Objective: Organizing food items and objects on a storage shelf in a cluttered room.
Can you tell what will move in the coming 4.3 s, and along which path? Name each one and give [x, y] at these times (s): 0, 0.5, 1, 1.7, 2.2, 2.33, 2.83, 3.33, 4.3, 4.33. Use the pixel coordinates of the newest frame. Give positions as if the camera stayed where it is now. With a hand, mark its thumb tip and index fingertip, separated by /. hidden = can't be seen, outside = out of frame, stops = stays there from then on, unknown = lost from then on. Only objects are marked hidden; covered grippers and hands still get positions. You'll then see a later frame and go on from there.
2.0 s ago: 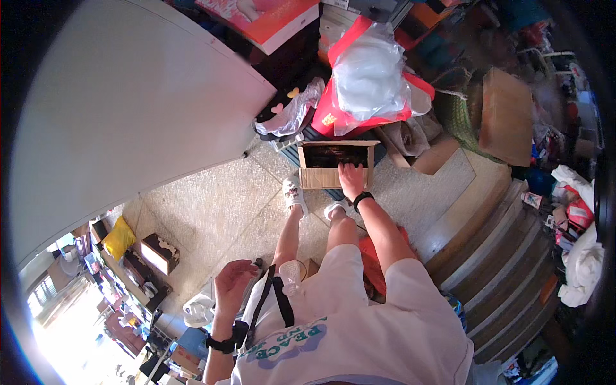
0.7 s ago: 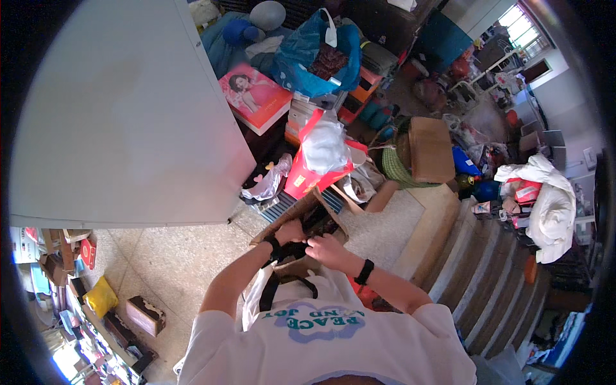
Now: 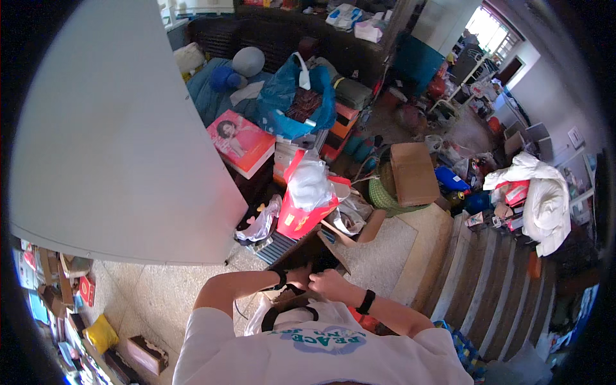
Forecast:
open brown cardboard box: [310, 262] [313, 259] [314, 259] [300, 266] [311, 261] [306, 263] [291, 290] [274, 302] [268, 313] [265, 314]
stack of brown beef jerky bags: [318, 260] [317, 259] [318, 256] [314, 247] [308, 244] [301, 245] [285, 263] [271, 274] [272, 294] [269, 296]
left hand: [309, 290]/[311, 260] [309, 279]/[306, 251] [311, 277]/[304, 269] [298, 269]/[294, 262] [305, 268]/[300, 263] [300, 272]/[295, 268] [295, 295]/[289, 287] [272, 310]/[267, 300] [264, 339]/[254, 328] [261, 341]/[251, 331]
right hand: [319, 289]/[319, 288] [321, 287]/[322, 285] [320, 286]/[318, 283] [310, 282]/[305, 276] [307, 293]/[306, 289] [308, 298]/[301, 292] [318, 309]/[314, 299] [305, 302]/[305, 292] [310, 296]/[308, 290] [307, 296]/[305, 292]

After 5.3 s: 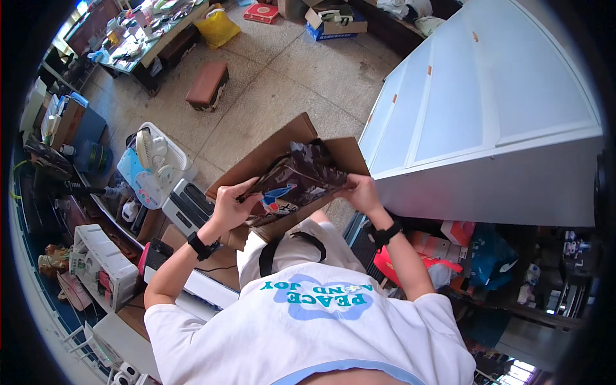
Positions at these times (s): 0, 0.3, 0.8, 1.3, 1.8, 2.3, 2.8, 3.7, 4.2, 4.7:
open brown cardboard box: [294, 178] [315, 142] [324, 52] [334, 28] outside outside outside outside stops
stack of brown beef jerky bags: [289, 187] [251, 112] [224, 49] [243, 5] outside outside outside outside outside outside
left hand: [259, 195]/[259, 179] [228, 126]/[228, 127] [204, 59]/[211, 57] [226, 11]/[231, 11] outside outside outside outside outside outside
right hand: [337, 193]/[347, 187] [334, 156]/[334, 152] [350, 77]/[352, 74] [351, 43]/[356, 42] [359, 10]/[362, 8] outside outside outside outside outside

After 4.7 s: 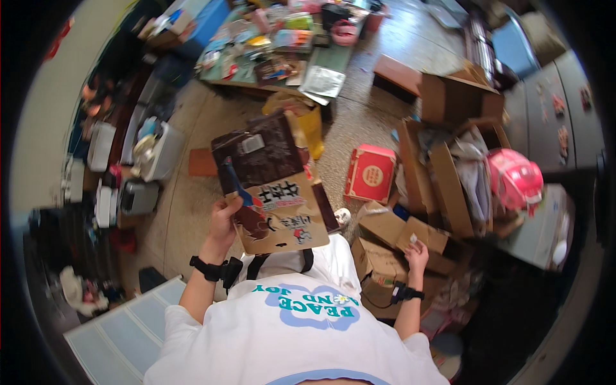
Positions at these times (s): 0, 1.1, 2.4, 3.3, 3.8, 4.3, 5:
stack of brown beef jerky bags: [272, 185] [156, 238] [109, 261] [91, 260] [87, 271] [87, 284] [88, 289]
left hand: [241, 200]/[247, 199] [149, 257]/[150, 247] [117, 274]/[117, 272] [92, 264]/[94, 265] [87, 272]/[91, 276] [87, 286]/[90, 289] [86, 287]/[91, 292]
right hand: [412, 249]/[417, 240] [166, 241]/[168, 228] [103, 257]/[107, 250] [90, 249]/[94, 248] [85, 260]/[88, 261] [85, 275]/[87, 275] [85, 279]/[87, 281]

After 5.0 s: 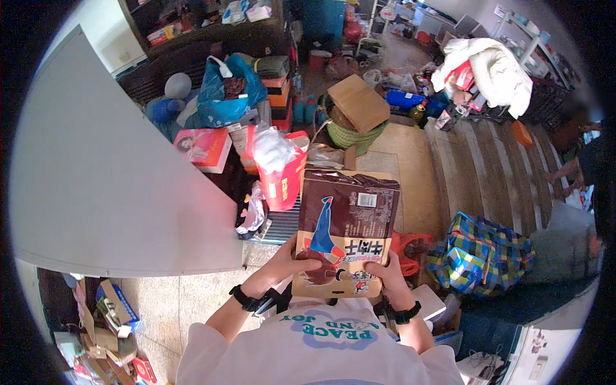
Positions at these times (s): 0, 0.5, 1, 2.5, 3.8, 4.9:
stack of brown beef jerky bags: [345, 234] [329, 243] [329, 260] [418, 250] [447, 123] [437, 58]
left hand: [319, 265]/[318, 238] [304, 272]/[304, 252] [302, 269]/[309, 257] [376, 214]/[386, 248] [442, 123]/[429, 118] [440, 61]/[430, 57]
right hand: [365, 267]/[367, 250] [363, 276]/[362, 255] [372, 290]/[393, 264] [408, 277]/[424, 263] [463, 126]/[455, 129] [448, 63]/[441, 65]

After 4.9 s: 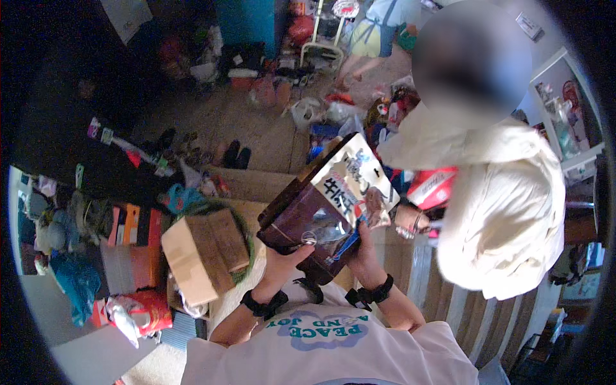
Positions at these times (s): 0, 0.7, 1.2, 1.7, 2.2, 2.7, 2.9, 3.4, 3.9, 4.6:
stack of brown beef jerky bags: [329, 207] [261, 89] hidden hidden hidden hidden hidden hidden [394, 11] [390, 3]
left hand: [313, 250]/[298, 221] [227, 116]/[233, 117] unknown
right hand: [362, 219]/[349, 211] [286, 97]/[290, 95] [349, 72]/[350, 68] [349, 71]/[354, 68] [319, 49]/[324, 47] [325, 44]/[329, 45] [341, 46]/[345, 47] [371, 45]/[376, 48] [376, 44]/[380, 47] [417, 54]/[420, 55]

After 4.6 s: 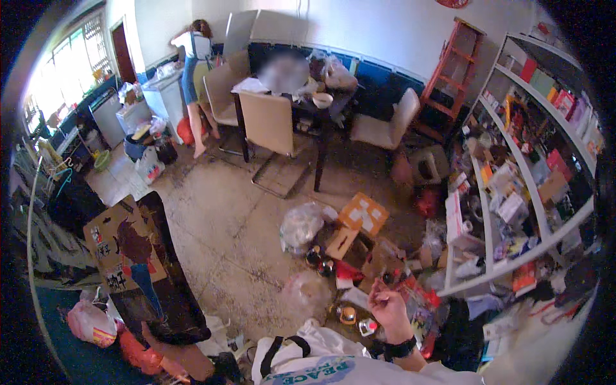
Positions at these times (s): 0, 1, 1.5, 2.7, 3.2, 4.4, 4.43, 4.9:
stack of brown beef jerky bags: [144, 268] [192, 123] [231, 97] [306, 112] [314, 119] [321, 182] [326, 181] [355, 202]
left hand: [165, 316]/[146, 311] [168, 154]/[177, 159] [225, 130]/[233, 137] [282, 105]/[289, 116] [280, 114]/[296, 120] [286, 103]/[294, 102] [286, 102]/[294, 101] [293, 107]/[300, 107]
right hand: [381, 295]/[379, 282] [357, 199]/[360, 197] [325, 187]/[334, 185] [286, 112]/[303, 126] [295, 119]/[298, 120] [305, 191]/[318, 182] [305, 194]/[319, 179] [348, 208]/[354, 206]

